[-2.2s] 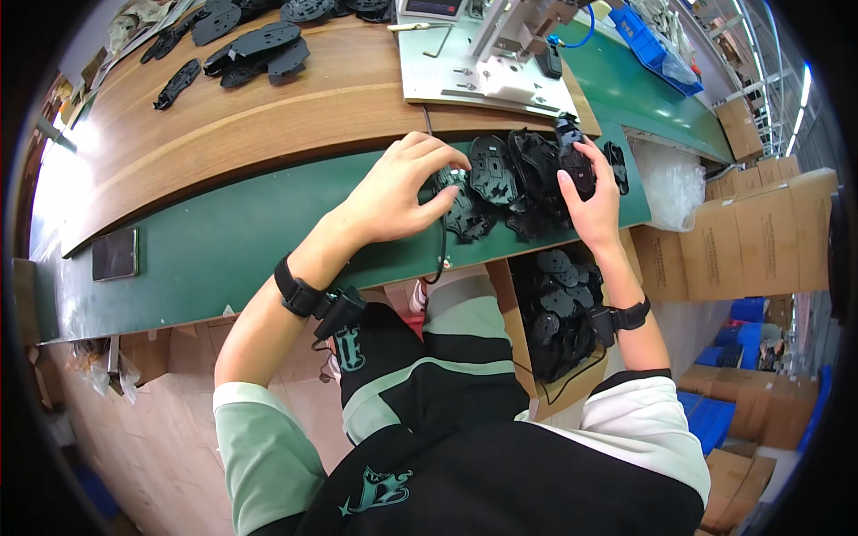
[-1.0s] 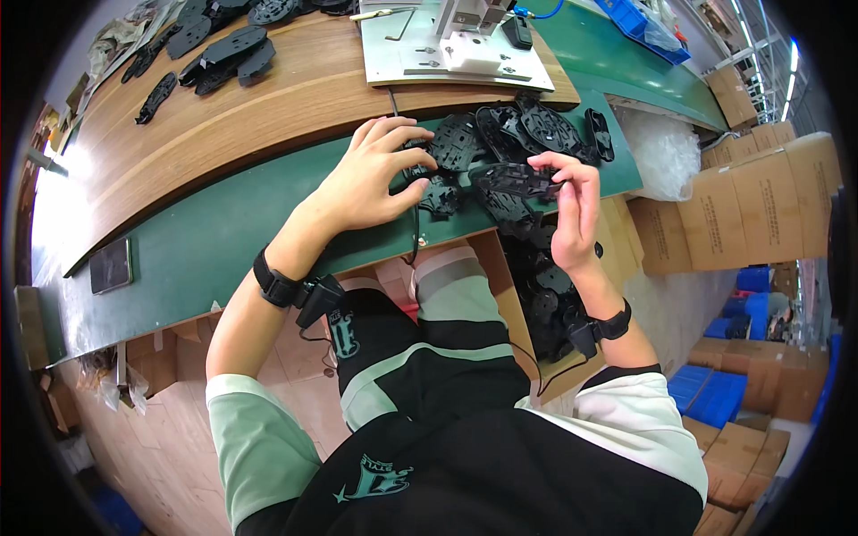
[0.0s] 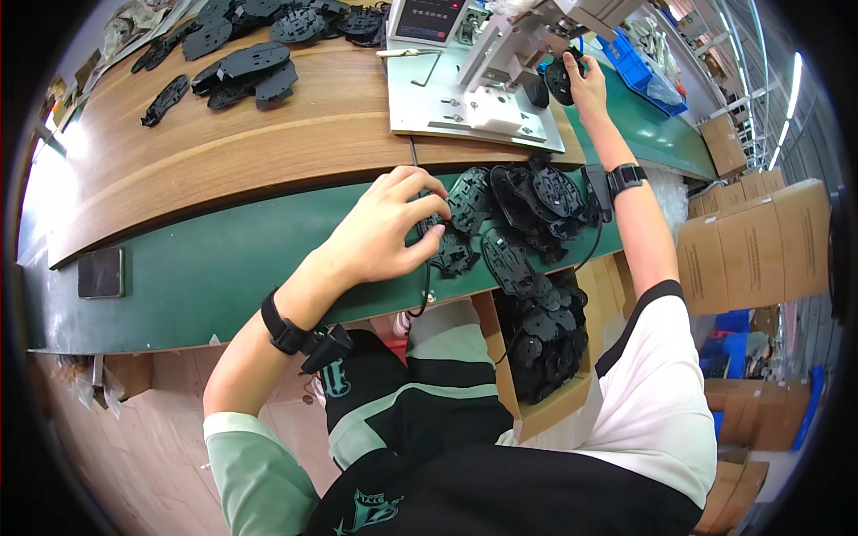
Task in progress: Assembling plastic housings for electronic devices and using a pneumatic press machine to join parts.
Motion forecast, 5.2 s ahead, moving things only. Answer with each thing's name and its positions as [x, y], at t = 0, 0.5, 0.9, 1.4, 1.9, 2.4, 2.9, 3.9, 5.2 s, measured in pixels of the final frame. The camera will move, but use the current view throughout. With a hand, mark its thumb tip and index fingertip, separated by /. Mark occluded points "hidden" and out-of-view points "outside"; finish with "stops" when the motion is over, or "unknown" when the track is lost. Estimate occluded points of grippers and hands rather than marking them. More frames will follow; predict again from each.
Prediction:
black plastic housing: [563, 76] [566, 72] [559, 68] [552, 69] [550, 68] [556, 69] [627, 161] hidden hidden
stack of black plastic housings: [527, 212] [527, 212] [527, 212] [527, 212] [527, 212] [527, 212] [527, 212] [539, 220] [541, 246]
right hand: [559, 53]/[566, 65] [547, 57]/[568, 56] [531, 78]/[570, 51] [528, 83]/[567, 53] [523, 82]/[566, 53] [531, 79]/[573, 53] [621, 177]/[634, 153] [536, 274]/[547, 219] [540, 270]/[542, 238]

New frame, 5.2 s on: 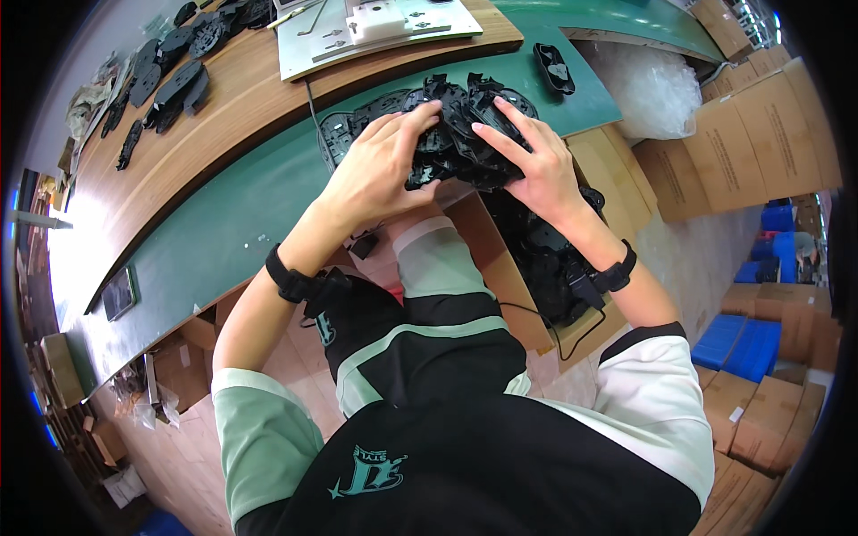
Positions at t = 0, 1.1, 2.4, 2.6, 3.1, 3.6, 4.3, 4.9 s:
stack of black plastic housings: [465, 131] [505, 112] [585, 93] [630, 144] [623, 242] [598, 255] [599, 257] hidden
left hand: [433, 180]/[439, 110] [404, 144]/[413, 100] [446, 167]/[459, 115] [442, 171]/[458, 124] [367, 182]/[397, 139] [336, 175]/[360, 132] [363, 184]/[363, 116] [387, 178]/[377, 123]
right hand: [501, 166]/[474, 125] [525, 154]/[514, 100] [624, 107]/[587, 83] [669, 169]/[636, 137] [618, 250]/[636, 243] [578, 271]/[604, 251] [583, 266]/[617, 258] [465, 133]/[474, 82]

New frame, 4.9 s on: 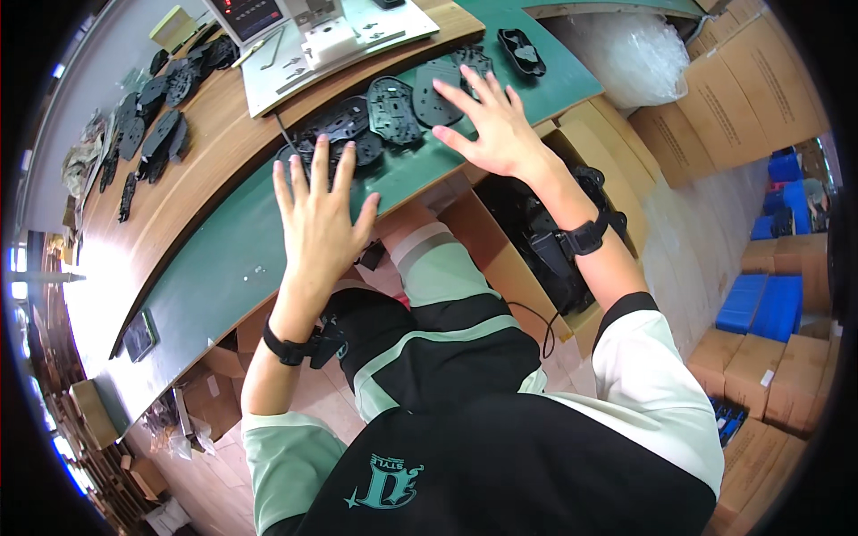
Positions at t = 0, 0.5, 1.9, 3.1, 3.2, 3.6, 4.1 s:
bunch of black plastic housings: [389, 114] [416, 143] [395, 152] [559, 215] [558, 211] [543, 167] hidden
left hand: [367, 194]/[347, 143] [389, 202]/[380, 157] [372, 207]/[353, 148] [522, 228]/[556, 206] [528, 218]/[552, 198] [528, 179]/[535, 162] [509, 189]/[517, 170]
right hand: [438, 135]/[438, 83] [493, 172]/[483, 141] [429, 189]/[389, 147] [586, 249]/[580, 204] [586, 240]/[579, 194] [571, 176]/[556, 151] [601, 203]/[602, 184]

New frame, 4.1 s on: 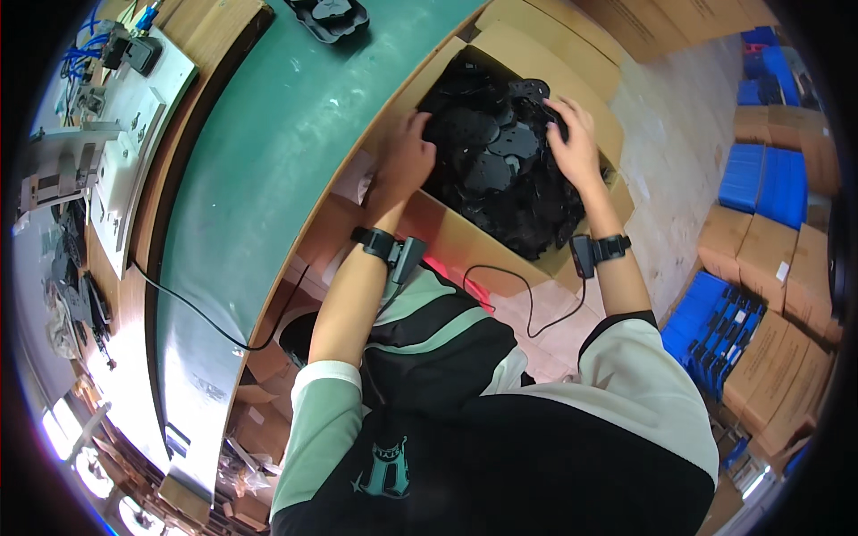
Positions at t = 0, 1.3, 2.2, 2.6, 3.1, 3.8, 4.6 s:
open cardboard box of black parts: [499, 161] [498, 162] [516, 153] [510, 151] [507, 153] [519, 157] [527, 145]
left hand: [429, 144]/[433, 116] [385, 164]/[375, 149] [392, 181]/[394, 165] [393, 186]/[390, 175] [395, 159]/[387, 159] [392, 147]/[371, 159] [408, 99]/[387, 110]
right hand: [553, 125]/[549, 101] [603, 262]/[607, 259] [664, 137]/[652, 137] [623, 123]/[624, 138] [641, 138]/[627, 153] [634, 146]/[643, 150] [647, 130]/[658, 144]

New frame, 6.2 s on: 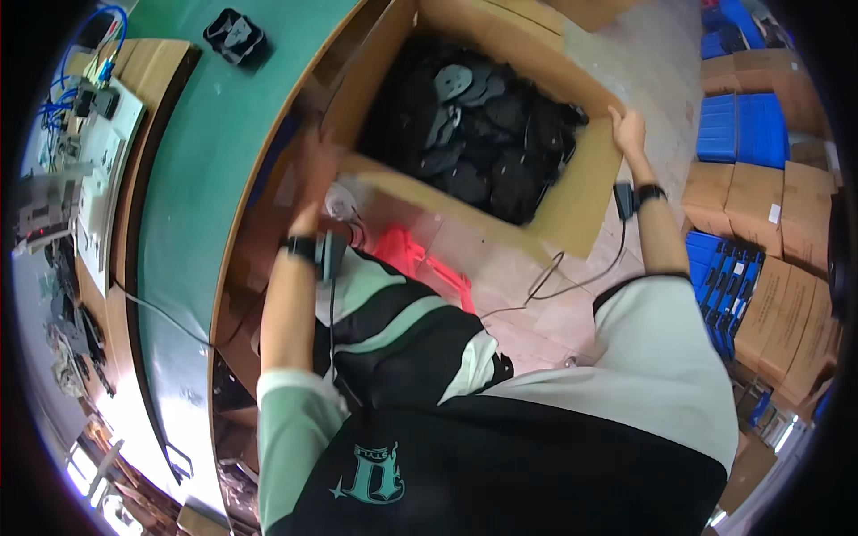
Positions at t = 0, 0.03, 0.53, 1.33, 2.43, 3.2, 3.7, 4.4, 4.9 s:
open cardboard box of black parts: [472, 130] [466, 129] [468, 131] [456, 150] [447, 145] [459, 128] [471, 139] [459, 165] [459, 165]
left hand: [326, 127]/[315, 120] [319, 142]/[309, 136] [338, 98]/[326, 96] [327, 150]/[314, 142] [325, 143]/[316, 132] [364, 130]/[358, 134] [348, 143]/[344, 136] [324, 282]/[321, 257] [180, 448]/[167, 442]
right hand: [605, 103]/[619, 112] [604, 110]/[617, 118] [601, 99]/[615, 109] [600, 111]/[611, 119] [592, 113]/[604, 122] [604, 104]/[616, 114] [616, 126]/[621, 125] [620, 105]/[629, 89] [149, 397]/[128, 411]

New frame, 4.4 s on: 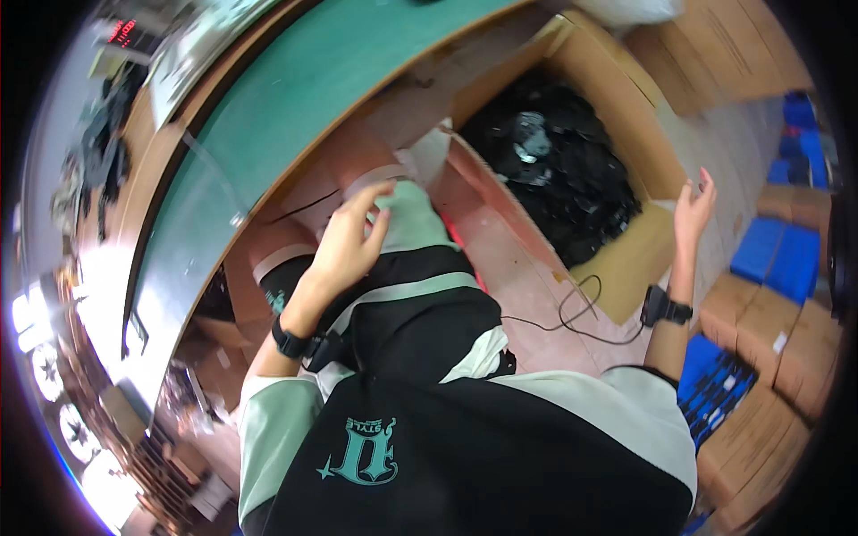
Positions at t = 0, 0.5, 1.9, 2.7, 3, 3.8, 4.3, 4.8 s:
oval black plastic housing: hidden hidden [162, 149] [216, 24] [220, 22] [219, 31] stops
flat black base plate: hidden hidden [108, 202] [116, 198] [102, 219] [82, 272] stops
flat black base plate: hidden [95, 193] [95, 193] [95, 193] [95, 193] [96, 198] [189, 190] [159, 178]
left hand: [389, 212]/[396, 191] [158, 300]/[149, 287] [134, 164]/[129, 157] [148, 182]/[134, 182] [133, 194]/[117, 194] [113, 184]/[97, 179] [139, 175]/[128, 182] [161, 178]/[133, 157]
right hand: [693, 183]/[705, 173] [227, 147]/[180, 156] [180, 164]/[144, 143] [244, 28]/[216, 28] [249, 29]/[220, 31] [247, 35]/[222, 38] stops

